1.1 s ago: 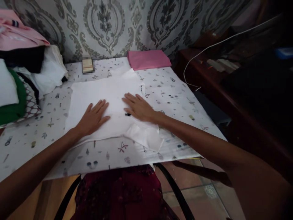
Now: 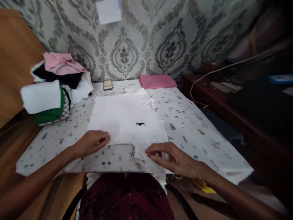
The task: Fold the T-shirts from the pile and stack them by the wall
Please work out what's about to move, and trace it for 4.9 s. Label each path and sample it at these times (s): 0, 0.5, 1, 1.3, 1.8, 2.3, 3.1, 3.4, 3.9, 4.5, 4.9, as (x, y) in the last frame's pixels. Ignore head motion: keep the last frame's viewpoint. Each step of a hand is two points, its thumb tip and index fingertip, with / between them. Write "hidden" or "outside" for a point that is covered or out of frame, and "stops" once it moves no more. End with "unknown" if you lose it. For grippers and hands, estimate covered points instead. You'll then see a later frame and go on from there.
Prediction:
white T-shirt with black logo: (126, 121) (120, 118) (120, 118) (120, 118) (122, 117) (121, 118) (124, 120) (123, 122) (123, 122) (120, 122) (119, 125)
left hand: (109, 138)/(110, 140) (105, 118)/(99, 110) (109, 104)/(104, 100) (106, 103)/(102, 99) (103, 99)/(101, 95) (103, 96)/(102, 97) (98, 104)/(101, 106) (98, 106)/(100, 107) (95, 103)/(97, 102) (103, 107)/(105, 105) (90, 109)/(91, 106)
right hand: (149, 153)/(144, 154) (130, 132)/(126, 124) (120, 109)/(119, 104) (122, 108)/(122, 103) (143, 88)/(141, 90) unknown

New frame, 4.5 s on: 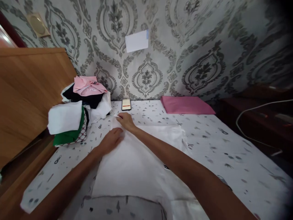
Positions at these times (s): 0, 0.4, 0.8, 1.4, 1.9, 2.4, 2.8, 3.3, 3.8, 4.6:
white T-shirt with black logo: (140, 158) (138, 160) (142, 160) (142, 160) (142, 161) (140, 160) (142, 162) (143, 162) stops
left hand: (121, 135)/(123, 132) (106, 134)/(108, 129) (129, 132)/(127, 124) (116, 135)/(111, 125) (120, 139)/(118, 131) (114, 137)/(115, 133) (114, 132)/(115, 130) (117, 137)/(116, 136) (123, 136)/(117, 126) (96, 198)/(109, 184)
right hand: (117, 118)/(117, 120) (122, 133)/(119, 130) (159, 127)/(159, 120) (183, 124)/(180, 120) (185, 133)/(177, 129) (177, 161)/(175, 156) (187, 152)/(180, 149) (177, 141)/(174, 140) (164, 134)/(167, 126) outside

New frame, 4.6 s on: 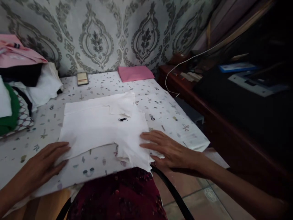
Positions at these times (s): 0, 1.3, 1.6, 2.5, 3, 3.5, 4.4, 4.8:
white T-shirt with black logo: (105, 123) (105, 123) (105, 123) (103, 114) (104, 115) (107, 112) stops
left hand: (62, 161)/(71, 147) (86, 145)/(93, 129) (62, 157)/(73, 146) (65, 122)/(65, 122) (122, 101)/(121, 101) (121, 97)/(118, 98) (120, 97)/(119, 99) (109, 101)/(110, 100)
right hand: (152, 155)/(141, 147) (149, 142)/(140, 133) (150, 150)/(140, 147) (143, 102)/(140, 104) (145, 121)/(144, 107) (148, 117)/(145, 107) (151, 115)/(147, 108) (123, 105)/(118, 102)

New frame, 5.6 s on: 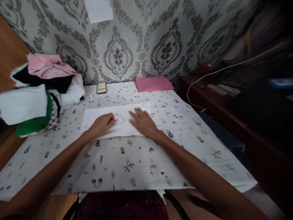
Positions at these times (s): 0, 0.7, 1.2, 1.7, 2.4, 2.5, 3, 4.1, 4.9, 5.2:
white T-shirt with black logo: (119, 123) (117, 123) (116, 122) (116, 122) (116, 122) (116, 122) (116, 122) (116, 122) (116, 126) (114, 126)
left hand: (115, 120)/(113, 122) (85, 129)/(83, 123) (101, 135)/(102, 123) (97, 125)/(96, 116) (94, 124)/(92, 115) (94, 124)/(92, 114) (94, 123)/(92, 115) (148, 118)/(147, 108) (149, 102)/(147, 105) (147, 102)/(148, 103)
right hand: (130, 120)/(130, 112) (127, 123)/(128, 114) (115, 130)/(114, 121) (115, 130)/(114, 121) (132, 127)/(134, 116) (134, 129)/(135, 117) (172, 111)/(163, 111) (164, 134)/(165, 136) (155, 102)/(151, 103) (150, 102)/(147, 102)

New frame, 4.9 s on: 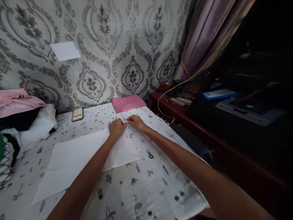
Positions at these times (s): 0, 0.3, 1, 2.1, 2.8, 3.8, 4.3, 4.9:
white T-shirt with black logo: (94, 156) (92, 157) (93, 156) (106, 149) (100, 149) (107, 145) (105, 147) (106, 150)
left hand: (124, 123)/(123, 126) (123, 123)/(124, 124) (121, 123)/(125, 123) (58, 146)/(59, 142) (57, 140)/(59, 133) (96, 131)/(97, 130) (98, 129)/(98, 130) (95, 127)/(96, 130)
right hand: (129, 122)/(127, 123) (126, 122)/(124, 122) (127, 122)/(125, 121) (46, 201)/(49, 195) (56, 180)/(52, 177) (97, 167)/(95, 159) (103, 150)/(100, 151) (101, 138)/(99, 138)

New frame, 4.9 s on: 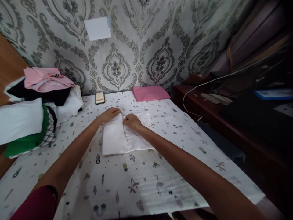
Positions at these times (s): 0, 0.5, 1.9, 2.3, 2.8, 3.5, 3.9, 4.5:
left hand: (120, 112)/(120, 115) (117, 116)/(117, 118) (106, 112)/(108, 113) (105, 118)/(106, 119) (119, 152)/(118, 146) (112, 138)/(115, 136) (101, 120)/(103, 120) (107, 127)/(104, 126)
right hand: (125, 123)/(123, 123) (123, 123)/(123, 124) (122, 120)/(119, 118) (116, 127)/(116, 119) (130, 133)/(129, 136) (125, 130)/(121, 127) (111, 133)/(116, 123) (111, 127)/(116, 118)

